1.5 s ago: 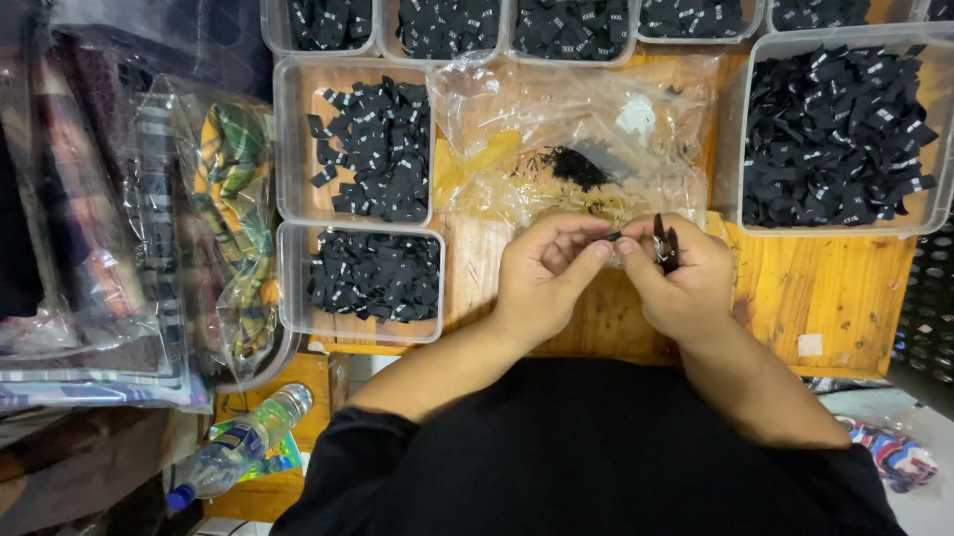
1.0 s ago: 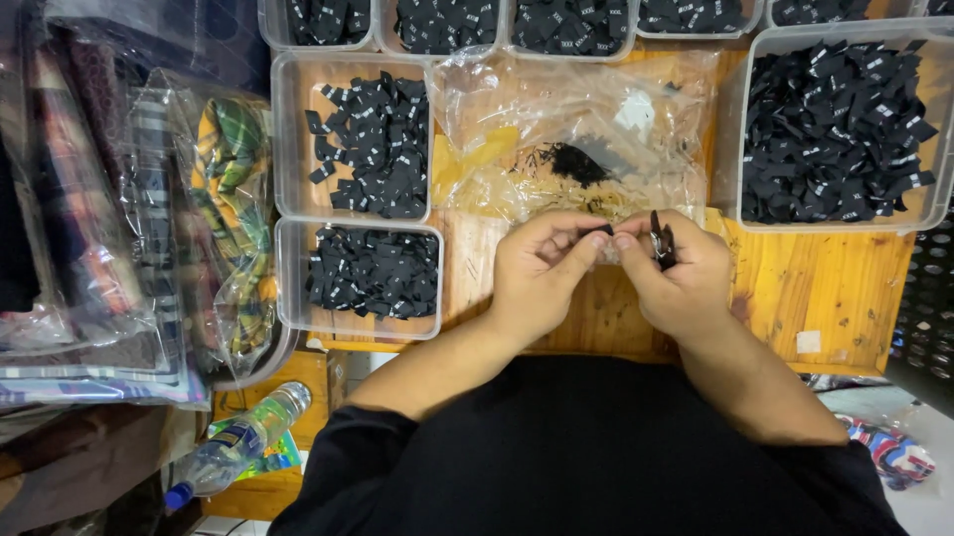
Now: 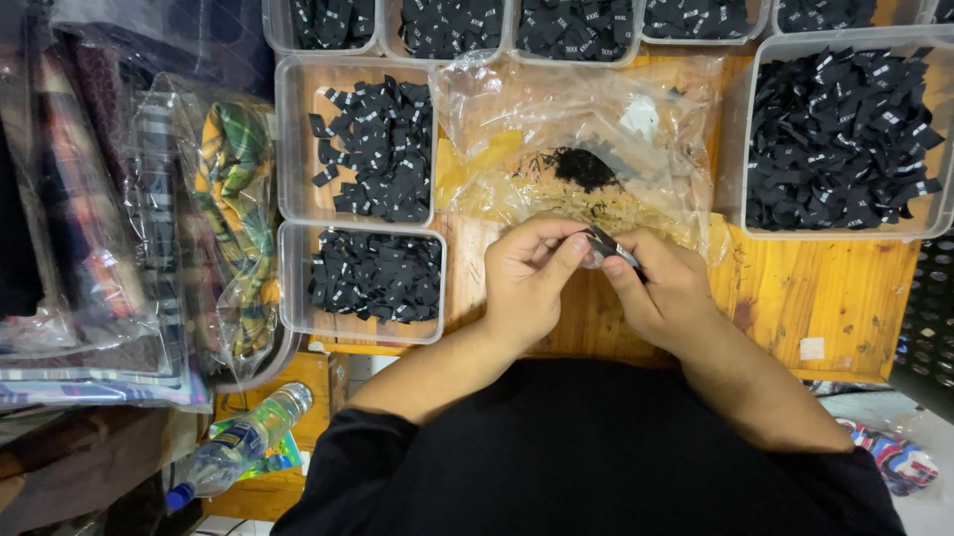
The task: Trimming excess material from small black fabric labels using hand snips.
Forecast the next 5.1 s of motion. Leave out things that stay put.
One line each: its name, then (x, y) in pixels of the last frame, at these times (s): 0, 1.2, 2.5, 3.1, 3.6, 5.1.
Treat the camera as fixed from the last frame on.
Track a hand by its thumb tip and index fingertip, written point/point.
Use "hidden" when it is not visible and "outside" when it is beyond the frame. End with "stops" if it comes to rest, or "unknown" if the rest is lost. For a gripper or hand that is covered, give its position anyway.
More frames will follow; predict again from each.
black metal thread snips: (616, 252) (616, 256) (616, 256) (627, 242) (658, 256) (662, 254)
small black fabric label: (587, 234) (590, 238) (590, 239) (594, 239) (609, 249) (609, 244)
left hand: (584, 237)/(587, 226) (586, 244)/(590, 232) (587, 245)/(588, 234) (588, 246)/(592, 232) (612, 255)/(613, 218) (603, 250)/(606, 234)
right hand: (609, 255)/(604, 258) (610, 252)/(607, 263) (612, 250)/(604, 266) (634, 237)/(616, 259) (624, 244)/(616, 230) (617, 241)/(620, 231)

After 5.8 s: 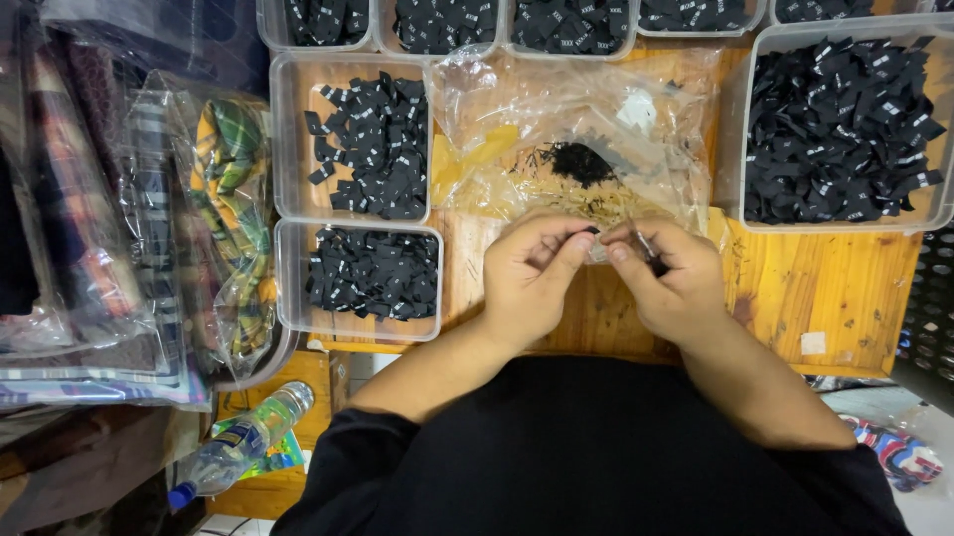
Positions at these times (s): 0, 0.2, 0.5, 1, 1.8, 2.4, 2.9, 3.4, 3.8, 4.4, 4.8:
black metal thread snips: (647, 249) (616, 240) (613, 245) (614, 250) (614, 252) (615, 253) (615, 253) (617, 255) (615, 254) (618, 229) (644, 237)
left hand: (587, 231)/(592, 219) (580, 229)/(588, 219) (578, 233)/(586, 228) (585, 239)/(590, 232) (585, 241)/(591, 234) (583, 241)/(589, 234) (583, 241)/(589, 234) (592, 243)/(595, 245) (591, 243)/(595, 249) (579, 229)/(590, 218) (558, 234)/(586, 216)
right hand: (610, 240)/(605, 234) (623, 237)/(591, 239) (614, 253)/(601, 254) (610, 251)/(600, 258) (609, 255)/(604, 263) (611, 253)/(606, 263) (610, 251)/(606, 264) (611, 257)/(605, 265) (612, 256)/(607, 265) (636, 232)/(608, 253) (671, 246)/(617, 246)

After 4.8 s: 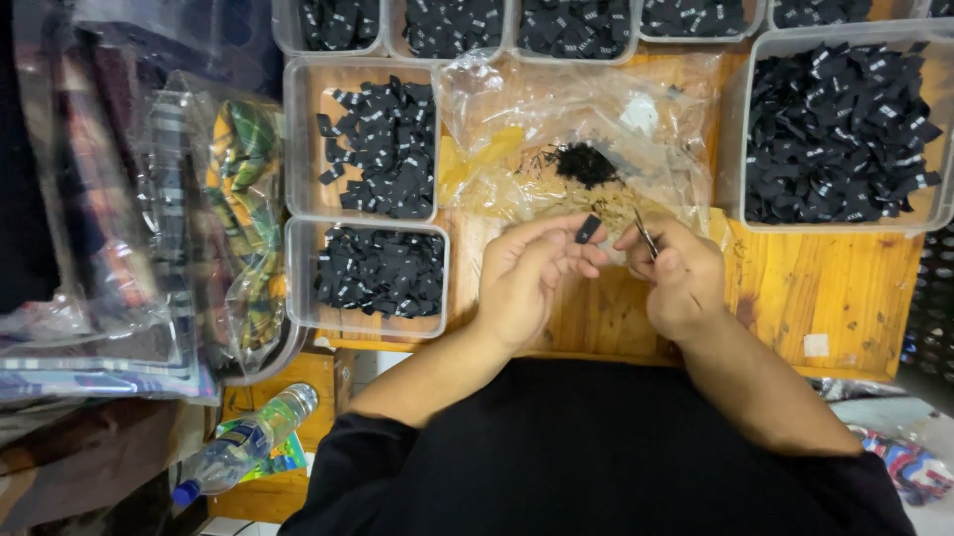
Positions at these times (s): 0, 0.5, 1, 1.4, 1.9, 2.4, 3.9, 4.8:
black metal thread snips: (645, 237) (646, 249) (648, 251) (706, 279) (824, 167) (826, 145) (874, 152) (659, 237)
left hand: (561, 233)/(588, 216) (378, 122)/(380, 105) (334, 28)/(329, 9) (458, 136)/(457, 108) (650, 276)/(660, 263) (625, 271)/(636, 266) (624, 254)/(636, 246) (610, 251)/(618, 224)
right hand: (672, 245)/(619, 246) (659, 265)/(622, 251) (650, 263)/(624, 251) (680, 257)/(678, 239) (813, 173)/(806, 144) (801, 147)/(818, 149) (840, 145)/(845, 138) (615, 244)/(607, 253)

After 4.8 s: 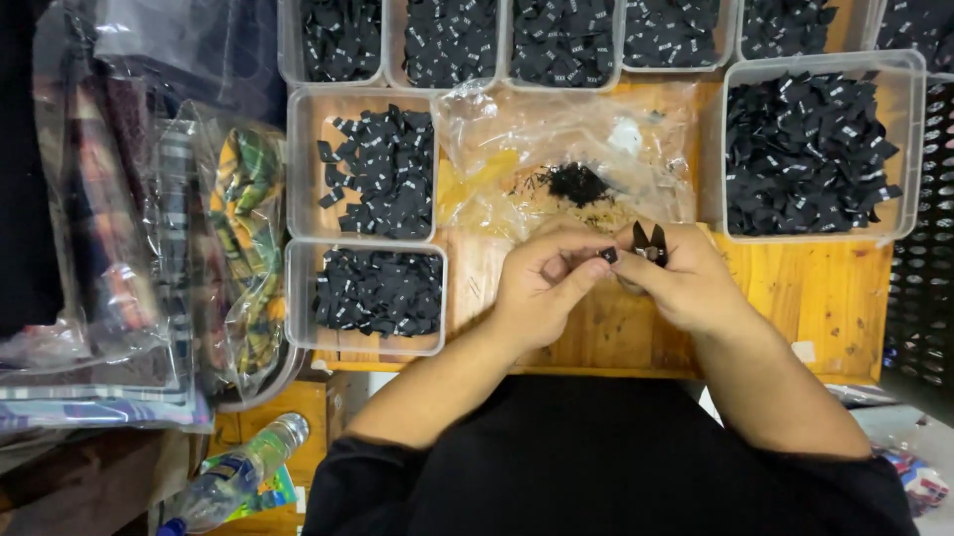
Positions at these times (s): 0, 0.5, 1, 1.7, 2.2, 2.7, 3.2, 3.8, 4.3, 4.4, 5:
black metal thread snips: (650, 246) (631, 238) (597, 251) stops
small black fabric label: (608, 256) (580, 235) (577, 239) (586, 245) (586, 246) (586, 245) (585, 246) (587, 247) (585, 246) stops
left hand: (607, 258)/(613, 232) (575, 238)/(578, 223) (573, 242)/(579, 238) (583, 242)/(589, 245) (583, 244)/(588, 245) (584, 242)/(590, 246) (582, 243)/(588, 248) (588, 244)/(595, 249) (590, 243)/(594, 249) (589, 242)/(593, 248) (585, 241)/(591, 241)
right hand: (610, 254)/(603, 262) (636, 246)/(599, 245) (601, 263)/(592, 260) (607, 265)/(602, 277) (607, 263)/(605, 282) (603, 262)/(605, 281) stops

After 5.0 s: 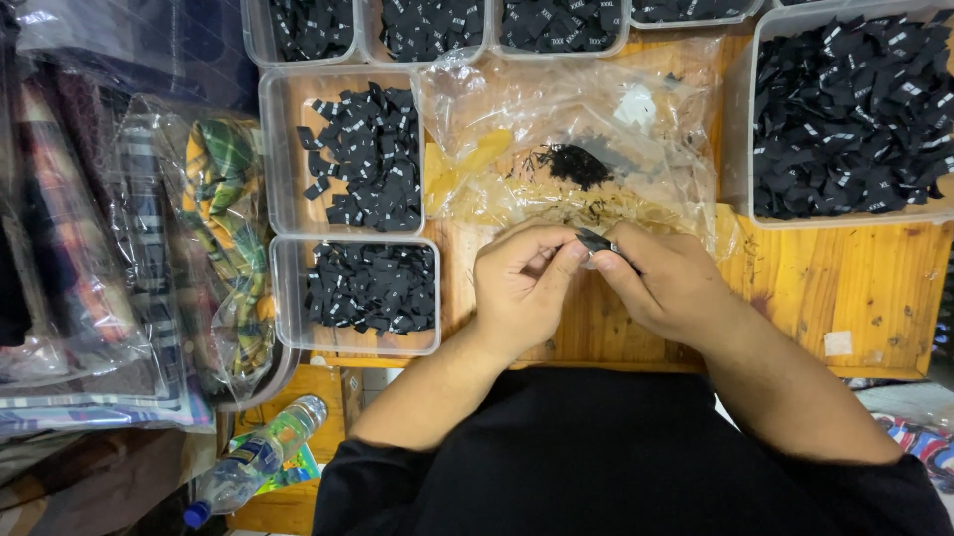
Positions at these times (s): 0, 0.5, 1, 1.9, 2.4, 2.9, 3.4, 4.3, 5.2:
black metal thread snips: (601, 244) (603, 222) (611, 222) (640, 240) (642, 240) (648, 241) (651, 241) (599, 245) (599, 247)
small black fabric label: (581, 237) (587, 230) (578, 224) (575, 233) (587, 241) (602, 245) (608, 247) (571, 231) (574, 237)
left hand: (583, 237)/(589, 238) (577, 227)/(583, 223) (569, 229)/(576, 212) (572, 235)/(563, 207) (580, 241)/(571, 231) (598, 247)/(601, 233) (602, 247)/(606, 238) (565, 234)/(568, 222) (575, 241)/(576, 226)
right hand: (605, 251)/(614, 270) (617, 226)/(620, 266) (626, 226)/(614, 265) (606, 247)/(610, 243) (606, 247)/(606, 243) (610, 244)/(611, 243) (617, 243)/(616, 244) (599, 256)/(595, 255) (596, 255)/(598, 259)

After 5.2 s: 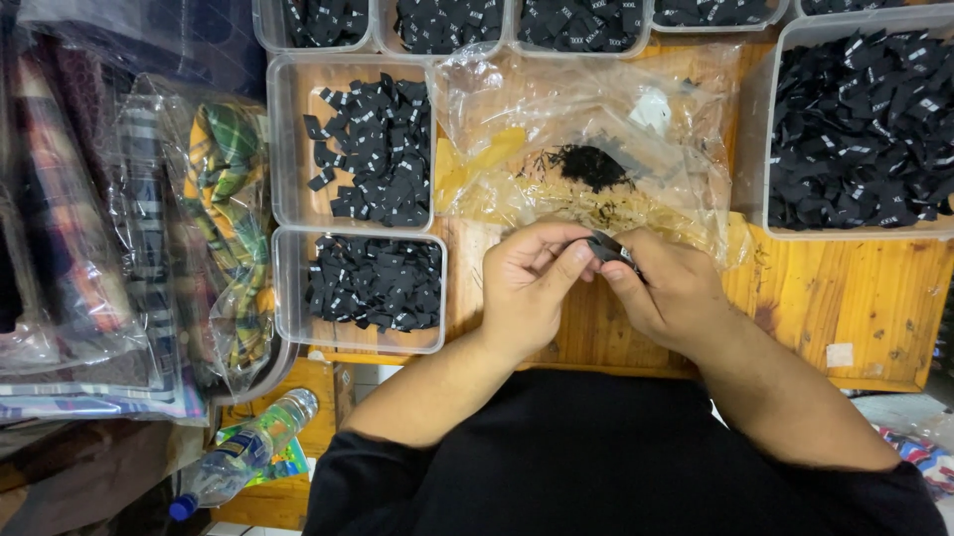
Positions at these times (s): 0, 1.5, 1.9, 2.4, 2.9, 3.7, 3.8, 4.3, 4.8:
black metal thread snips: (613, 252) (611, 249) (613, 251) (611, 250) (614, 236) (643, 229) (639, 235) (677, 267) (684, 270)
small black fabric label: (589, 241) (589, 238) (592, 242) (592, 240) (590, 237) (575, 224) (576, 224) (593, 232) hidden
left hand: (589, 245)/(591, 230) (586, 241)/(591, 230) (590, 246)/(592, 234) (590, 245)/(593, 233) (587, 241)/(593, 230) (553, 239)/(578, 198) (565, 242)/(580, 200) (590, 244)/(598, 213) (588, 310)/(593, 299)
right hand: (610, 260)/(611, 264) (612, 260)/(604, 268) (611, 260)/(606, 270) (611, 257)/(604, 269) (625, 246)/(606, 263) (645, 237)/(645, 191) (647, 247)/(666, 179) (644, 261)/(663, 215) (649, 255)/(661, 222)

